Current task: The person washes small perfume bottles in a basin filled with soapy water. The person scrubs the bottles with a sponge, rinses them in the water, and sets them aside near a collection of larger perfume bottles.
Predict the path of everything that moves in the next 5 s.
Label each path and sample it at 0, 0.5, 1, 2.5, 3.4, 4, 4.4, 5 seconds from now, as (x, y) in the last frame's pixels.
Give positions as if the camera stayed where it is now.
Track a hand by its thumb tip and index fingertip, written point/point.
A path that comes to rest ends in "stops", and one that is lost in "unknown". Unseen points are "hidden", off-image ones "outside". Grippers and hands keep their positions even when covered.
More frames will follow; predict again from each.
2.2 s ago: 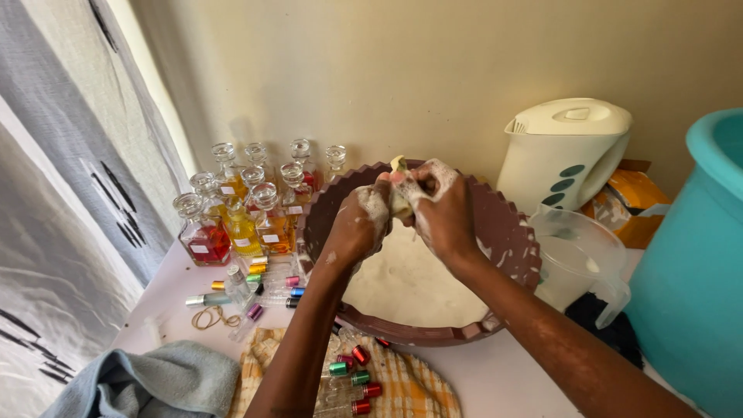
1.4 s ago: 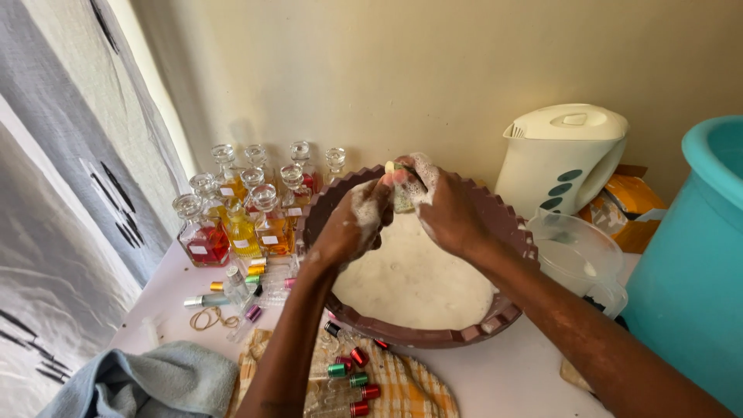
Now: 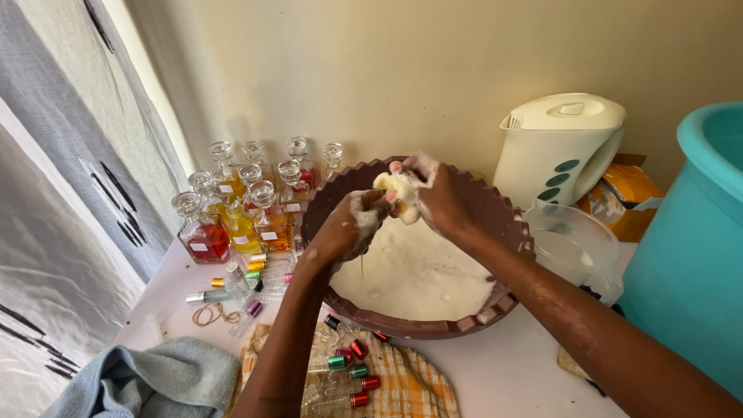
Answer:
yellow and green sponge: (401, 195) (408, 217) (407, 217) (410, 313) stops
small clear glass bottle: (384, 202) (385, 202) (386, 201) hidden (395, 256) (391, 243) (389, 212) (402, 207)
left hand: (392, 202)/(399, 218) (378, 205)/(382, 202) (388, 206)/(392, 204) (370, 260)/(374, 251) (386, 251)/(389, 247) (390, 259)/(387, 253) (380, 227)/(384, 228) (400, 219)/(393, 212)
right hand: (399, 173)/(400, 179) (395, 196)/(395, 213) (404, 203)/(409, 210) (419, 273)/(415, 263) (420, 284)/(425, 279) (412, 241)/(409, 239) (412, 215)/(409, 218) (411, 196)/(407, 191)

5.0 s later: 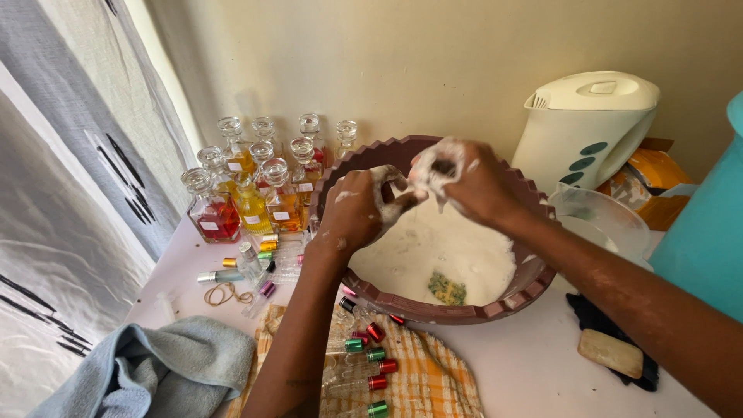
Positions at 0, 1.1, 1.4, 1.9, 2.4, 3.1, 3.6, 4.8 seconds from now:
small clear glass bottle: (412, 189) (437, 181) (496, 167) (575, 216) hidden hidden hidden hidden
left hand: (411, 201)/(403, 194) (412, 246)/(402, 233) (411, 247)/(401, 236) (410, 247)/(397, 238) (408, 245)/(395, 235) (373, 193)/(369, 194) (315, 249)/(310, 258) (326, 393)/(324, 361)
right hand: (422, 177)/(418, 173) (443, 181)/(444, 165) (511, 167)/(506, 146) (571, 211)/(581, 204) (554, 209)/(562, 212) (419, 286)/(423, 264) (440, 271)/(426, 266) (445, 263)/(407, 269)

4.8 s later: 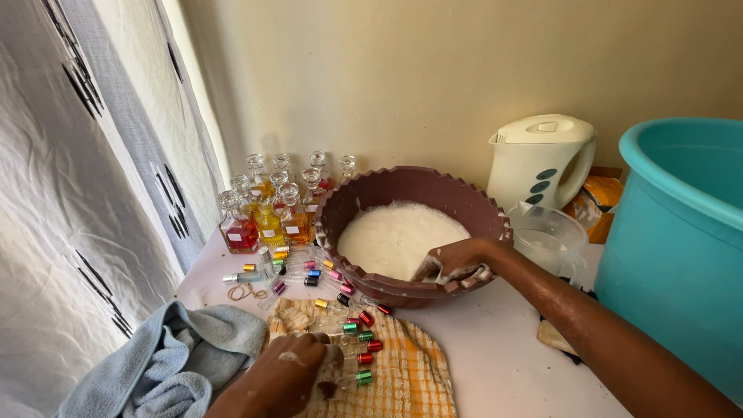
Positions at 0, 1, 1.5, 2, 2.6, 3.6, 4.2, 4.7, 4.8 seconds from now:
yellow and green sponge: (437, 299) (437, 299) (437, 299) hidden hidden (415, 178) (418, 184) (418, 195) (419, 190)
small green-capped perfume bottle: (354, 379) hidden hidden (367, 410) (383, 319) (396, 171) hidden hidden hidden
right hand: (446, 281)/(412, 288) (415, 288)/(406, 271) (406, 310)/(405, 311) (421, 318)/(423, 309) (464, 288)/(455, 290) (438, 205)/(433, 194) (433, 202)/(436, 194) (427, 204)/(421, 199) (431, 196)/(424, 189)

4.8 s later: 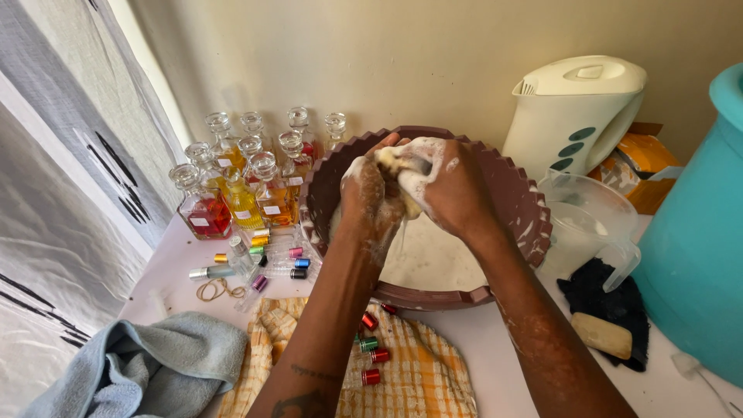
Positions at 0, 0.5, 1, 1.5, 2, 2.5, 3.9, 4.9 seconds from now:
yellow and green sponge: (397, 174) (424, 148) (389, 181) (390, 183) (394, 187) (401, 154) (452, 250) (410, 193)
small green-capped perfume bottle: hidden (392, 154) (387, 149) (382, 152) (383, 147) (384, 141) hidden (395, 178)
left hand: (385, 158)/(396, 142) (388, 155)/(388, 139) (376, 151)/(379, 143) (378, 150)/(395, 140) (373, 128)/(395, 129) (404, 145)/(401, 173) (388, 160)/(392, 156) (379, 172)/(369, 185)
right hand: (413, 177)/(404, 168) (433, 132)/(430, 127) (415, 173)/(407, 161) (407, 194)/(406, 188) (404, 190)/(419, 173) (415, 132)/(420, 123) (436, 250)/(444, 249) (398, 168)/(394, 174)

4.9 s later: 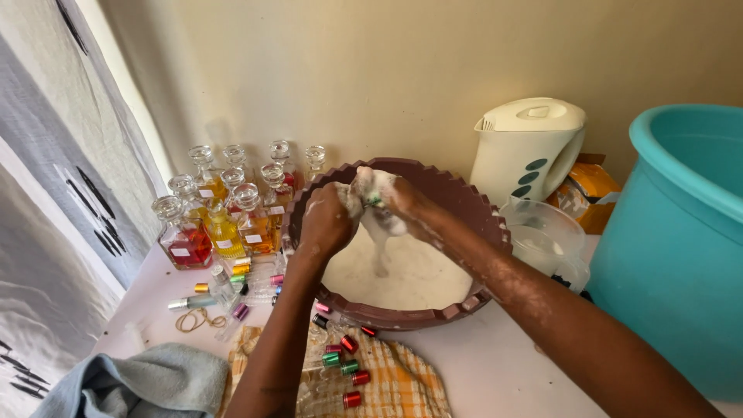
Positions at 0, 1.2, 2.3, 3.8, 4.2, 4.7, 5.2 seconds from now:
yellow and green sponge: (381, 215) (353, 178) (370, 203) (365, 227) (359, 205) (354, 209) (458, 267)
small green-capped perfume bottle: (370, 201) (362, 172) (353, 166) (353, 180) (351, 181) (348, 182) (340, 188)
left hand: (355, 195)/(346, 208) (348, 183)/(362, 211) (355, 154)/(370, 159) (301, 138)/(370, 162) (297, 118)/(367, 141) (272, 139)/(356, 149) (263, 150)/(364, 169)
right hand: (373, 192)/(370, 198) (364, 190)/(366, 181) (358, 184)/(359, 173) (353, 196)/(354, 191) (353, 192)/(354, 190) (348, 197)/(346, 194) (455, 254)/(442, 250)

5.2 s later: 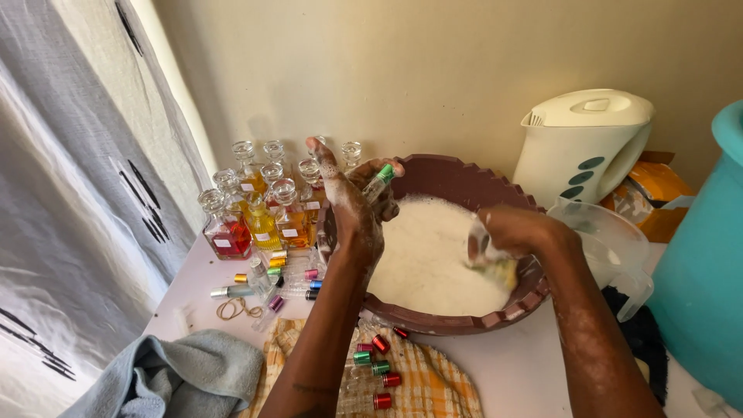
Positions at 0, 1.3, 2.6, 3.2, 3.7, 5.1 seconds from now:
yellow and green sponge: (497, 269) (373, 186) (392, 203) (391, 183) (391, 181) (385, 214)
small green-capped perfume bottle: (377, 183) (361, 177) (391, 188) hidden hidden (391, 200)
left hand: (302, 144)/(401, 164) (335, 149)/(383, 165) (376, 162)/(384, 159) (350, 153)/(401, 157) (336, 152)/(381, 155) (356, 162)/(399, 171)
right hand: (494, 256)/(480, 251) (390, 199)/(385, 196) (396, 201)/(391, 206) (405, 196)/(404, 199) (402, 202)/(407, 201) (399, 215)/(402, 217)

